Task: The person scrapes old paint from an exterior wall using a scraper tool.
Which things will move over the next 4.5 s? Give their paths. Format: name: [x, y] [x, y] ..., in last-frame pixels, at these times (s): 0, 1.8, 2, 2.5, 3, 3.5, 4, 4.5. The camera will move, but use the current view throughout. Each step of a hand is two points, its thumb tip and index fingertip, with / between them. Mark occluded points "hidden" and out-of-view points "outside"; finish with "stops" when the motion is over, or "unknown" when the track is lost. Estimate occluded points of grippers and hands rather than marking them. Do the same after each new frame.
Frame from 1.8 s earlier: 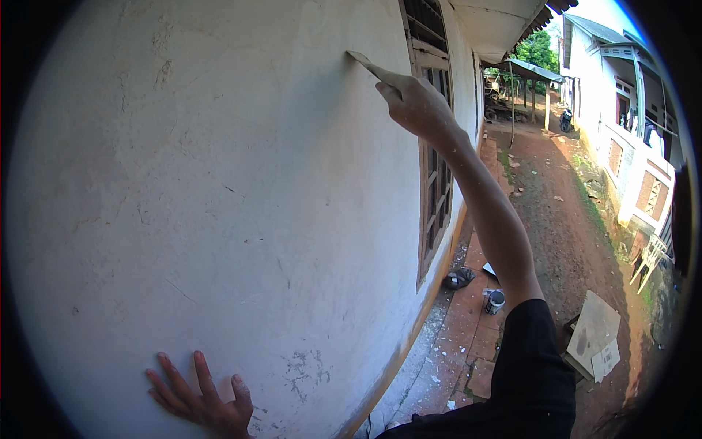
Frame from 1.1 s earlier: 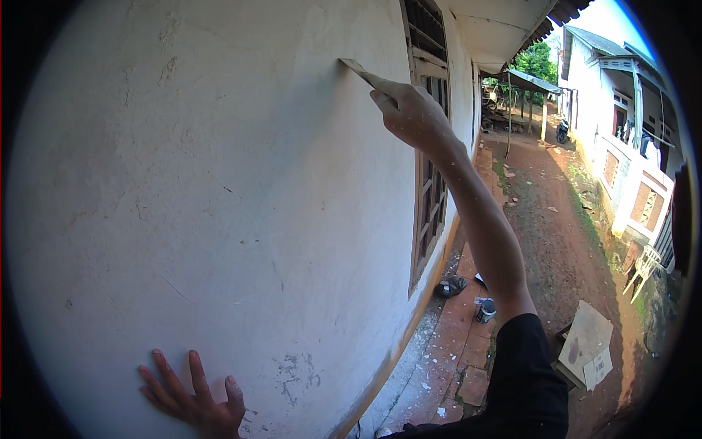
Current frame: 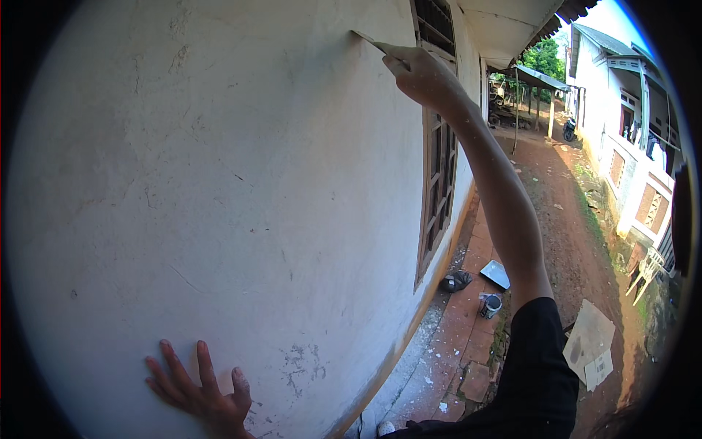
paint scraper with grey handle: [386, 49] [462, 360] [469, 373] [418, 84] [379, 45] [387, 36] [390, 24] [358, 74]
right hand: [389, 59]/[380, 48] [460, 345]/[463, 352] [461, 355]/[460, 357] [421, 99]/[413, 81] [385, 51]/[379, 38] [392, 42]/[384, 33] [390, 37]/[381, 30] [367, 78]/[359, 62]

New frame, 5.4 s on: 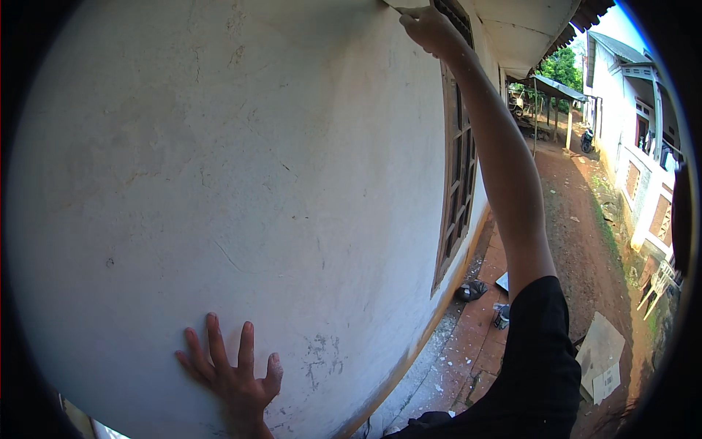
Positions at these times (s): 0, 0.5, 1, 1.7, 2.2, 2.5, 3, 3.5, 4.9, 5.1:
paint scraper with grey handle: [403, 11] [416, 15] [478, 345] [418, 317] [339, 323] [331, 295] [334, 312] [334, 264] [353, 163] [349, 179]
left hand: [267, 356]/[242, 326] [260, 355]/[237, 327] [251, 355]/[229, 330] [198, 362]/[178, 337] [183, 372]/[157, 349] [185, 373]/[158, 351] [187, 372]/[159, 349] [192, 371]/[164, 350] unknown
right hand: [402, 20]/[402, 26] [411, 22]/[404, 26] [469, 333]/[470, 338] [414, 310]/[413, 317] [329, 299]/[328, 316] [322, 267]/[315, 281] [323, 278]/[316, 293] [326, 239]/[320, 258] [341, 135]/[339, 153] [339, 142]/[334, 160]

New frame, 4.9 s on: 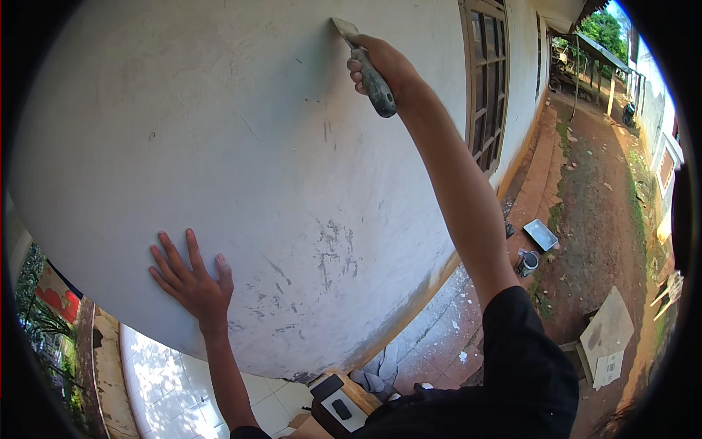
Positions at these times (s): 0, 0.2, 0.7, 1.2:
paint scraper with grey handle: [363, 64] [360, 77] [367, 14] [373, 20]
right hand: [351, 41]/[350, 55] [349, 47]/[346, 61] outside/[354, 10] [359, 0]/[361, 12]

